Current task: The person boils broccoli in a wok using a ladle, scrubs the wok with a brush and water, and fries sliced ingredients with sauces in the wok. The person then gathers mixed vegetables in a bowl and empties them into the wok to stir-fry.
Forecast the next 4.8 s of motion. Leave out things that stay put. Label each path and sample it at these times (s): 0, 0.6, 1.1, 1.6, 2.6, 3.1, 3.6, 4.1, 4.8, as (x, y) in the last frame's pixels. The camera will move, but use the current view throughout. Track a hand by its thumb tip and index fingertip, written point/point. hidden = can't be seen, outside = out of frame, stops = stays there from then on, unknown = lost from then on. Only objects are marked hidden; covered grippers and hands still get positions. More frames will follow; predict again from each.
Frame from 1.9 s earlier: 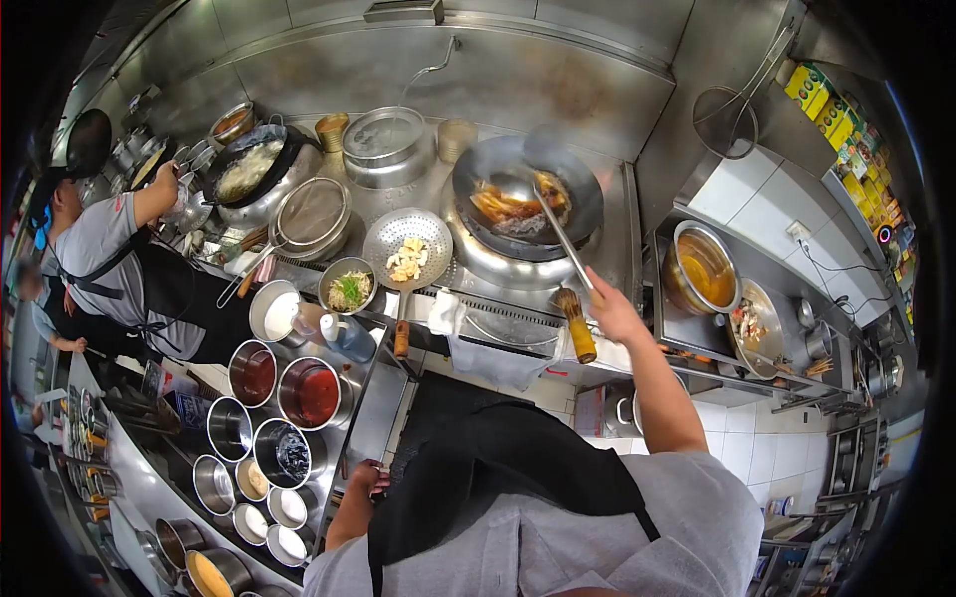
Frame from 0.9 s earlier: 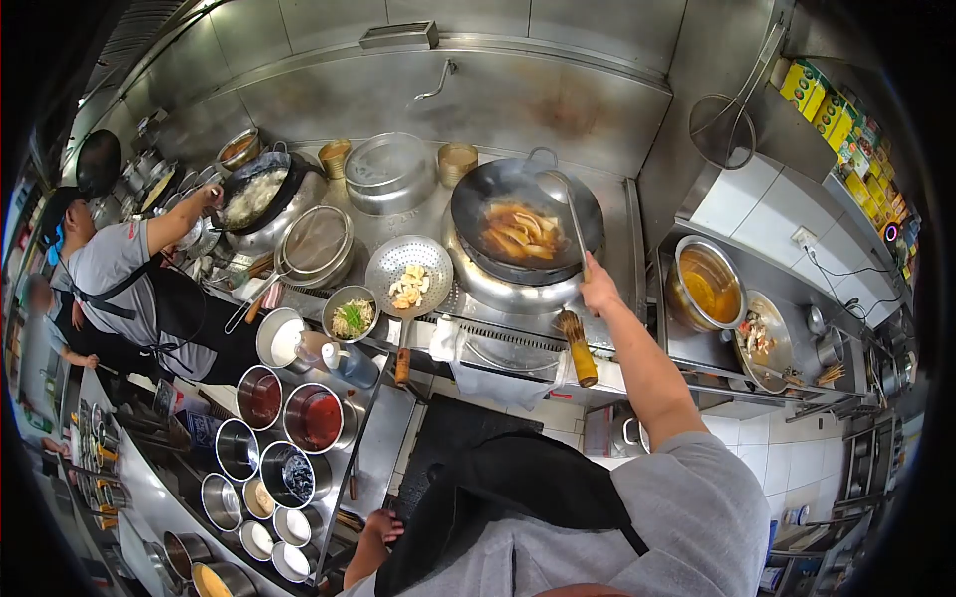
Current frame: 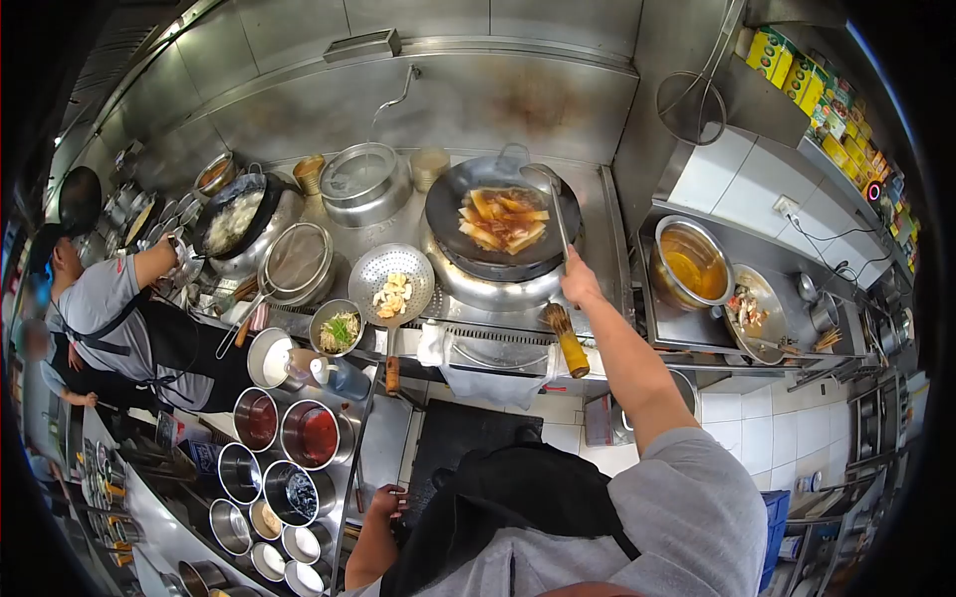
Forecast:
long-handled steel ladle: (562, 221) (548, 267) (562, 248) (568, 220) (570, 231) (571, 249) (531, 285) (509, 252) (565, 230)
small steel bowl: (338, 328) (338, 328) (338, 328) (338, 328) (338, 328) (338, 328) (338, 328) (335, 328) (360, 311)
sliced pale and green vegetables: (339, 331) (339, 331) (339, 331) (339, 331) (339, 331) (339, 331) (339, 331) (337, 331) (359, 314)
left hand: (401, 496)/(404, 488) (408, 508)/(412, 500) (417, 512)/(419, 506) (414, 512)/(417, 505) (409, 492)/(411, 486) (398, 487)/(402, 479) (387, 418)/(392, 415) (350, 335)/(363, 339) (361, 332)/(356, 330)
right hand: (565, 280)/(573, 247) (552, 306)/(554, 276) (556, 301)/(566, 270) (565, 279)/(569, 245) (576, 287)/(580, 250) (604, 321)/(600, 281) (612, 355)/(600, 314) (565, 315)/(553, 274) (568, 287)/(576, 255)

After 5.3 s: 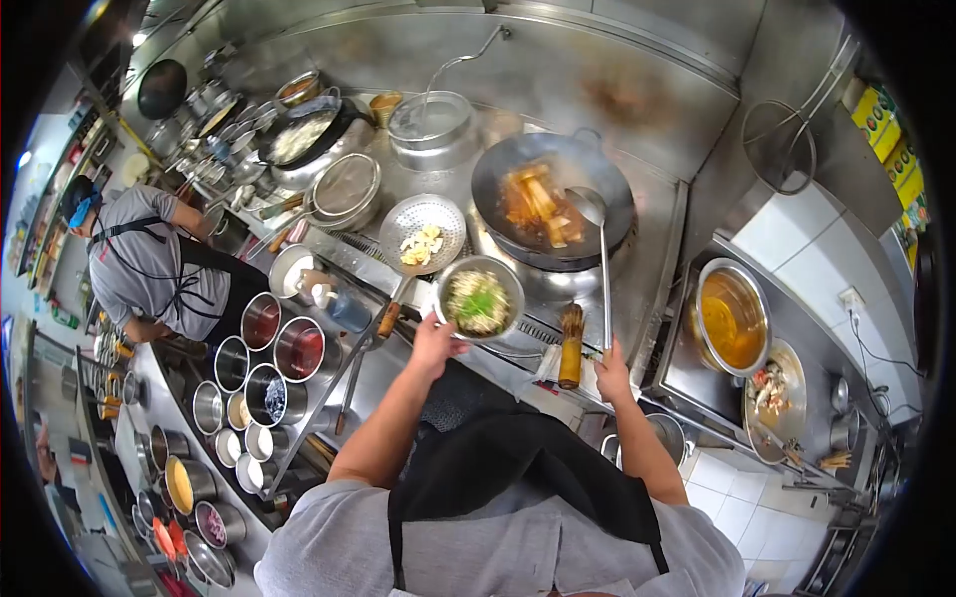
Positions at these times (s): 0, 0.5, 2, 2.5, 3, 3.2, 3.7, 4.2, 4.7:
long-handled steel ladle: (605, 276) (636, 324) (559, 405) (559, 405) (559, 405) (559, 405) (559, 405) (559, 405) (592, 397)
small steel bowl: (480, 298) (483, 346) (332, 462) (340, 450) (336, 445) (341, 449) (341, 444) (353, 447) (386, 355)
sliced pale and green vegetables: (476, 301) (482, 344) (362, 439) (368, 428) (365, 423) (370, 426) (367, 421) (376, 427) (399, 340)
left hand: (454, 322)/(454, 313) (457, 366)/(458, 358) (319, 480)/(322, 471) (323, 469)/(327, 458) (319, 465)/(323, 454) (322, 468)/(326, 457) (324, 466)/(327, 453) (334, 465)/(336, 458) (365, 381)/(367, 375)
right hand: (599, 360)/(614, 329) (596, 403)/(616, 384) unknown

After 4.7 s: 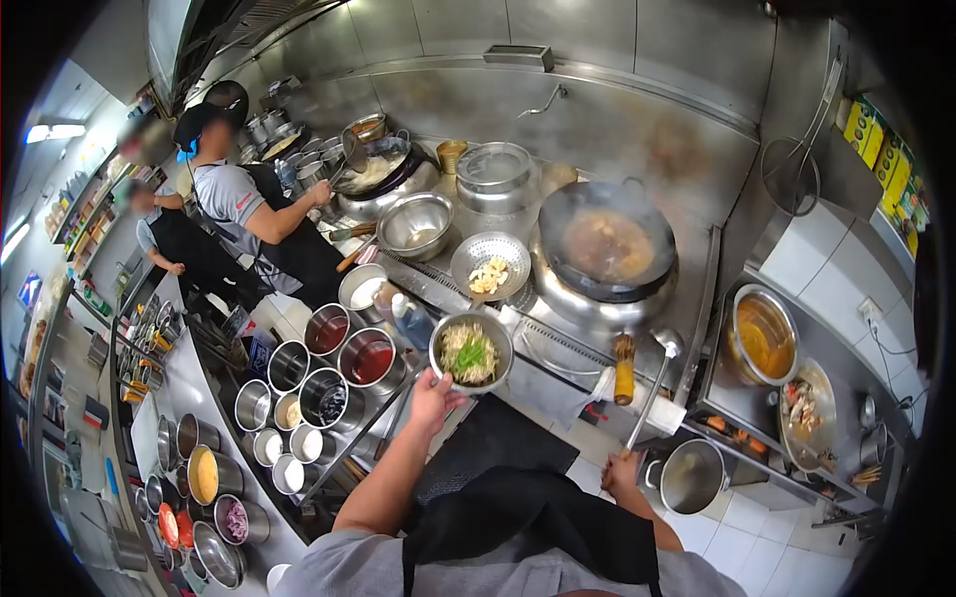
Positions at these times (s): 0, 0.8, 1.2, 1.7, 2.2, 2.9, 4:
long-handled steel ladle: (647, 406) (650, 263) (532, 153) (500, 151) (560, 149) (662, 270) (654, 244)
small steel bowl: (471, 352) (552, 158) (504, 226) (474, 222) (560, 162) (573, 147) outside
sliced pale and green vegetables: (469, 354) (610, 242) stops
left hand: (449, 374)/(450, 370) (543, 183)/(539, 185) (489, 243)/(487, 246) (456, 238)/(456, 240) (548, 182)/(549, 183) (567, 181)/(567, 176) outside
right hand: (611, 455)/(621, 451) (637, 363)/(647, 352) (533, 191)/(543, 175) (504, 156)/(505, 159) (580, 173)/(581, 170) (670, 368)/(681, 334) (662, 265)/(650, 262)

